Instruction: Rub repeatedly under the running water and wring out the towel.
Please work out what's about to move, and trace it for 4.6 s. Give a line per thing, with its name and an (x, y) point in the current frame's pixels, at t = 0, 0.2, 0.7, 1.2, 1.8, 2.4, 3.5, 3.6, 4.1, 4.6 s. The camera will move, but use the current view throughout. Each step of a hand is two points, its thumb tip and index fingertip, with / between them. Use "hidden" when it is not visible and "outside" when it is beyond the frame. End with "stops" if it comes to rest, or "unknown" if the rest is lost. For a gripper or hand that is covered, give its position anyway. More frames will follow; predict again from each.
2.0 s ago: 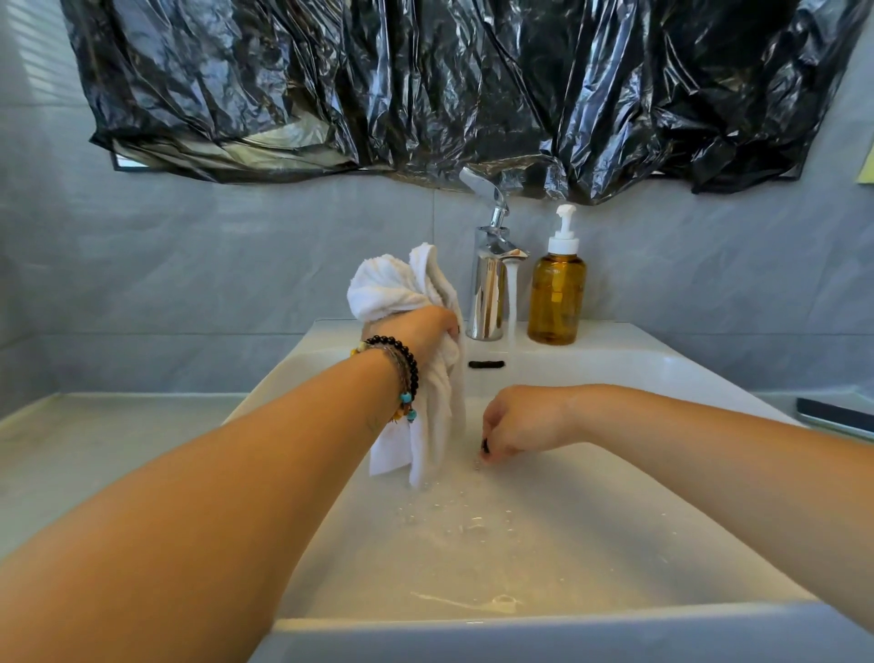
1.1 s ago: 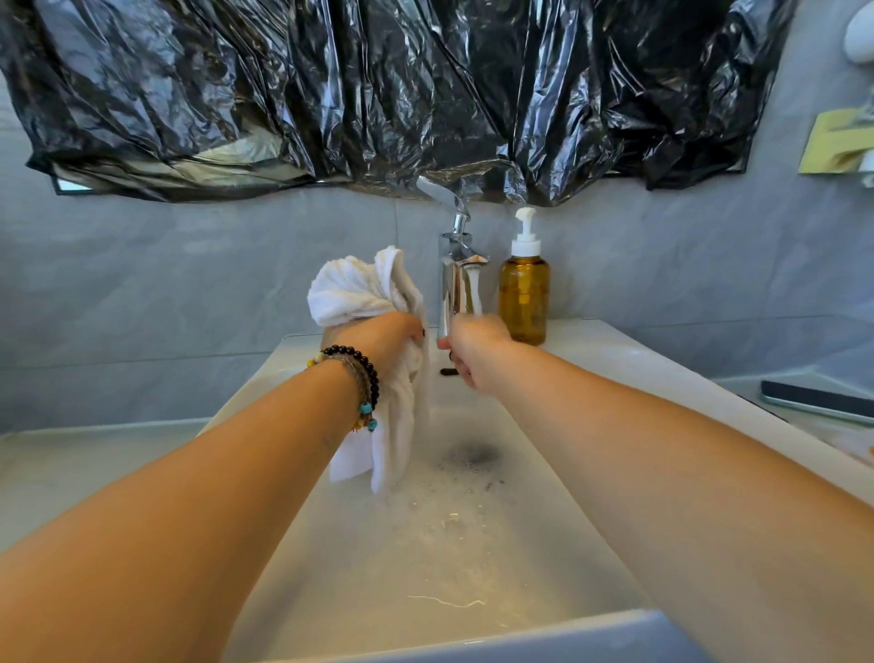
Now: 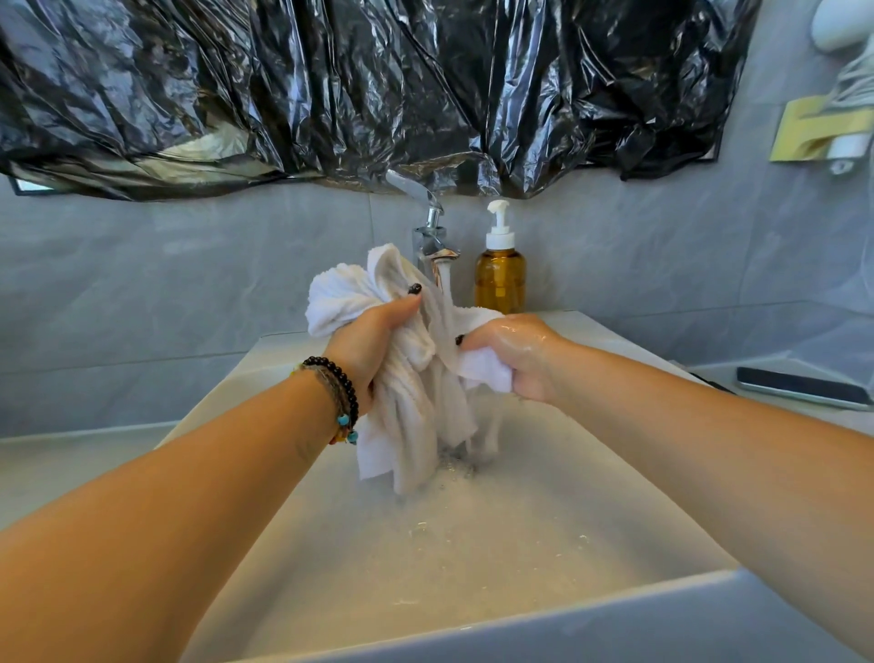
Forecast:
white towel: (410, 362) (411, 368) (398, 351) (398, 353) (385, 361) (390, 351) (442, 318) (448, 338) (429, 394) (493, 356)
left hand: (424, 298)/(428, 314) (420, 296)/(407, 311) (384, 281)/(402, 299) (386, 280)/(399, 301) (378, 280)/(390, 296) (381, 273)/(399, 295) (412, 315)/(408, 329) (412, 356)/(394, 371) (422, 344)/(419, 358) (412, 358)/(425, 336)
right hand: (445, 358)/(454, 332) (444, 338)/(454, 334) (443, 302)/(439, 327) (434, 321)/(422, 340) (395, 359)/(413, 349) (402, 362)/(426, 345) (508, 294)/(509, 295) (526, 296)/(532, 301) (463, 410)/(445, 372) (536, 249)/(556, 252)

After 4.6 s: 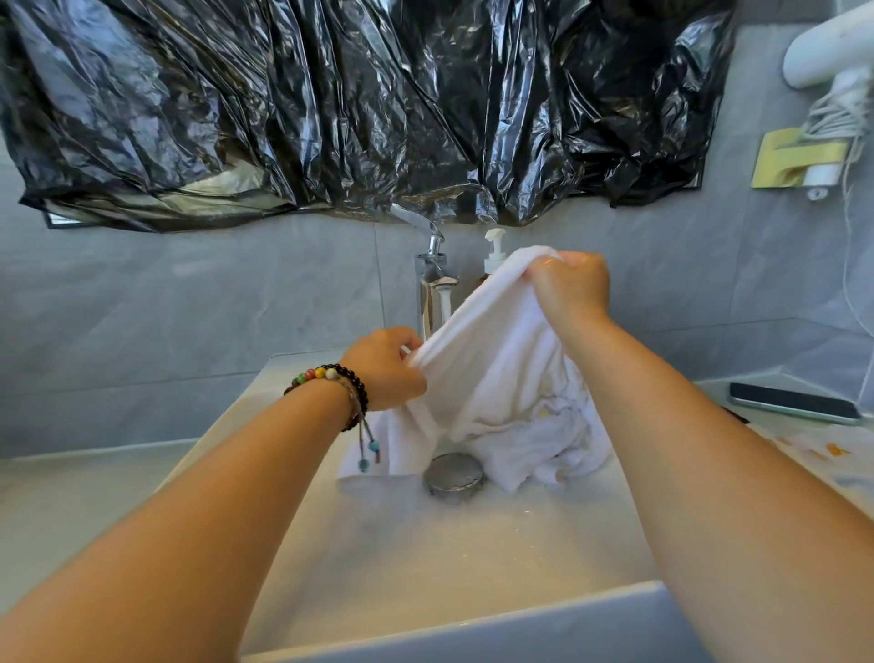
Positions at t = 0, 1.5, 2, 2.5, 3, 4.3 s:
white towel: (492, 376) (441, 331) (489, 447) (485, 460) (490, 458) (461, 530)
left hand: (416, 378)/(428, 357) (439, 438)/(359, 416) (452, 373)/(459, 403) (478, 429)/(451, 389) (385, 392)/(410, 387) (292, 532)/(311, 490)
right hand: (530, 276)/(548, 279) (419, 164)/(441, 209) (533, 326)/(511, 368) (479, 386)/(481, 395) (533, 370)/(509, 368) (634, 525)/(608, 490)

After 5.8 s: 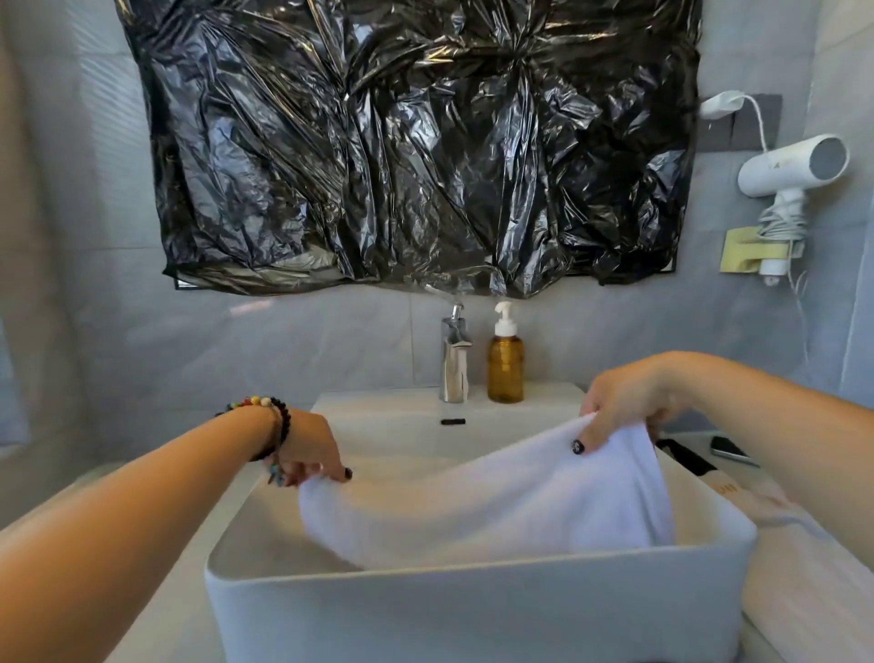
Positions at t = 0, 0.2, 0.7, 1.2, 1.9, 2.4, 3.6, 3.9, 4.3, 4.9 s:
white towel: (498, 509) (481, 512) (470, 538) (482, 543) (474, 559) (484, 559) (497, 505) (497, 505) (498, 493) (494, 446)
left hand: (338, 475)/(311, 470) (378, 450)/(364, 450) (395, 510)/(435, 479) (404, 508)/(445, 493) (416, 538)/(455, 515) (424, 539)/(456, 507) (428, 494)/(411, 480) (422, 495)/(409, 487) (420, 416)/(428, 411) (453, 412)/(446, 423)
right hand: (585, 452)/(595, 455) (572, 483)/(582, 462) (512, 514)/(469, 498) (512, 512)/(468, 507) (505, 529)/(507, 528) (501, 524)/(502, 521) (443, 532)/(452, 465) (458, 485)/(455, 461) (457, 450)/(464, 459) (488, 374)/(495, 365)

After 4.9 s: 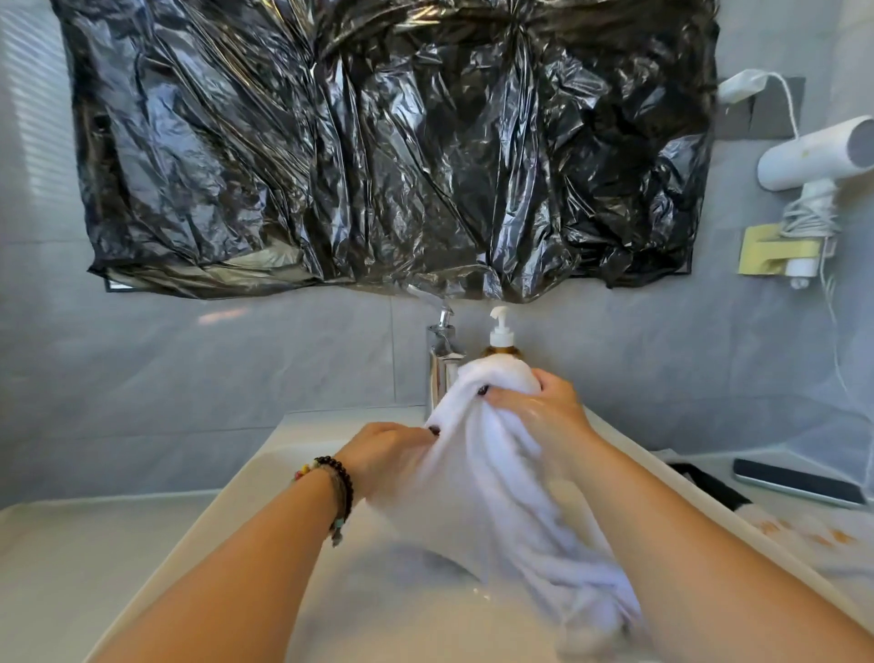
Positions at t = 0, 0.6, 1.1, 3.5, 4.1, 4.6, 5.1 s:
white towel: (492, 485) (475, 502) (468, 528) (462, 555) (449, 564) (456, 579) (451, 550)
left hand: (441, 442)/(431, 455) (419, 379)/(429, 395) (429, 380)/(460, 406) (486, 499)/(489, 485) (494, 526)/(488, 515) (489, 507)/(481, 493) (477, 457)/(451, 444)
right hand: (483, 394)/(492, 382) (449, 411)/(456, 439) (446, 393)/(434, 419) (438, 395)/(451, 414) (465, 504)/(420, 420) (477, 468)/(450, 439) (462, 468)/(453, 425)

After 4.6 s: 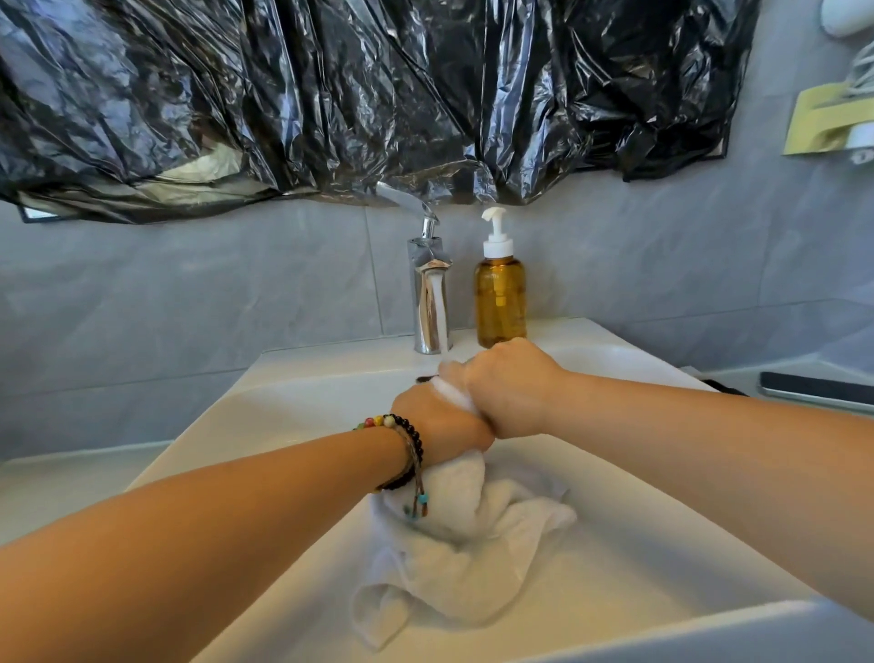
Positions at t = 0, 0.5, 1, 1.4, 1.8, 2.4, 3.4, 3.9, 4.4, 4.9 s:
white towel: (453, 513) (447, 484) (433, 460) (429, 430) (443, 429) (434, 371) (400, 401) (410, 408) (394, 368) (414, 427)
left hand: (488, 435)/(477, 421) (472, 381)/(441, 370) (417, 319)/(396, 321) (406, 303)/(402, 311) (416, 316)/(405, 311) (375, 300)/(386, 360) (399, 373)/(394, 367) (403, 372)/(411, 363) (373, 317)/(403, 316) (432, 452)/(431, 437)
right hand: (473, 394)/(441, 364) (454, 395)/(443, 348) (381, 452)/(396, 360) (389, 402)/(411, 384) (406, 405)/(415, 380) (431, 386)/(442, 357) (405, 419)/(403, 347) (419, 389)/(436, 370) (460, 305)/(426, 361) (458, 314)/(462, 338)

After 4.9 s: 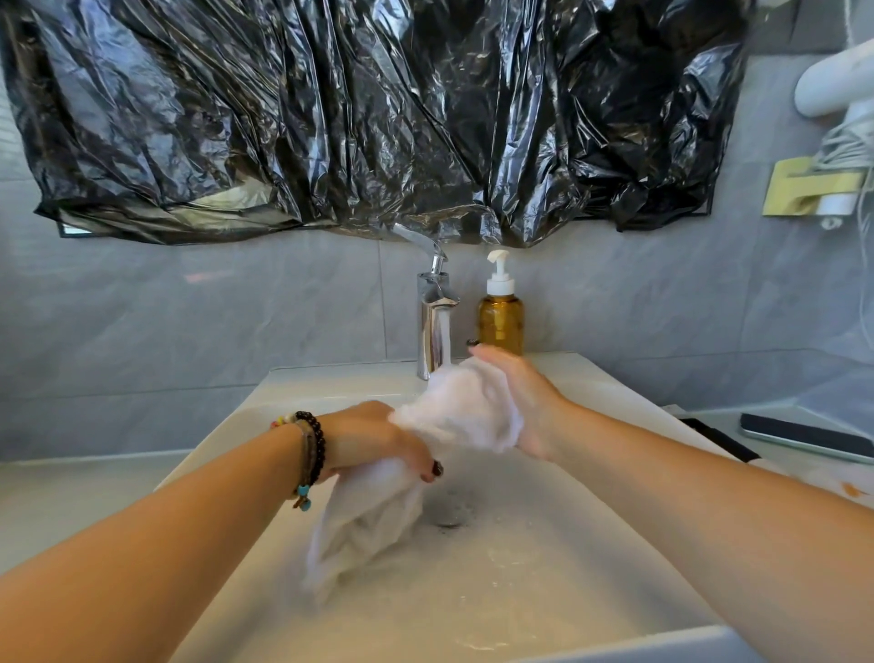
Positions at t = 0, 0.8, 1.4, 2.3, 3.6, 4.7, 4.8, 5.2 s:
white towel: (417, 451) (423, 493) (360, 444) (343, 413) (331, 412) (446, 458) (459, 451) (451, 465)
left hand: (433, 476)/(432, 461) (470, 508)/(455, 493) (400, 388)/(376, 391) (377, 356)/(346, 356) (349, 327)/(324, 335) (428, 366)/(429, 385) (415, 357)/(427, 371) (414, 392)/(422, 369)
right hand: (462, 347)/(464, 369) (424, 399)/(431, 417) (453, 474)/(432, 484) (420, 390)/(405, 394) (334, 544)/(326, 495) (455, 340)/(445, 364) (453, 330)/(442, 364) (433, 351)/(411, 364)

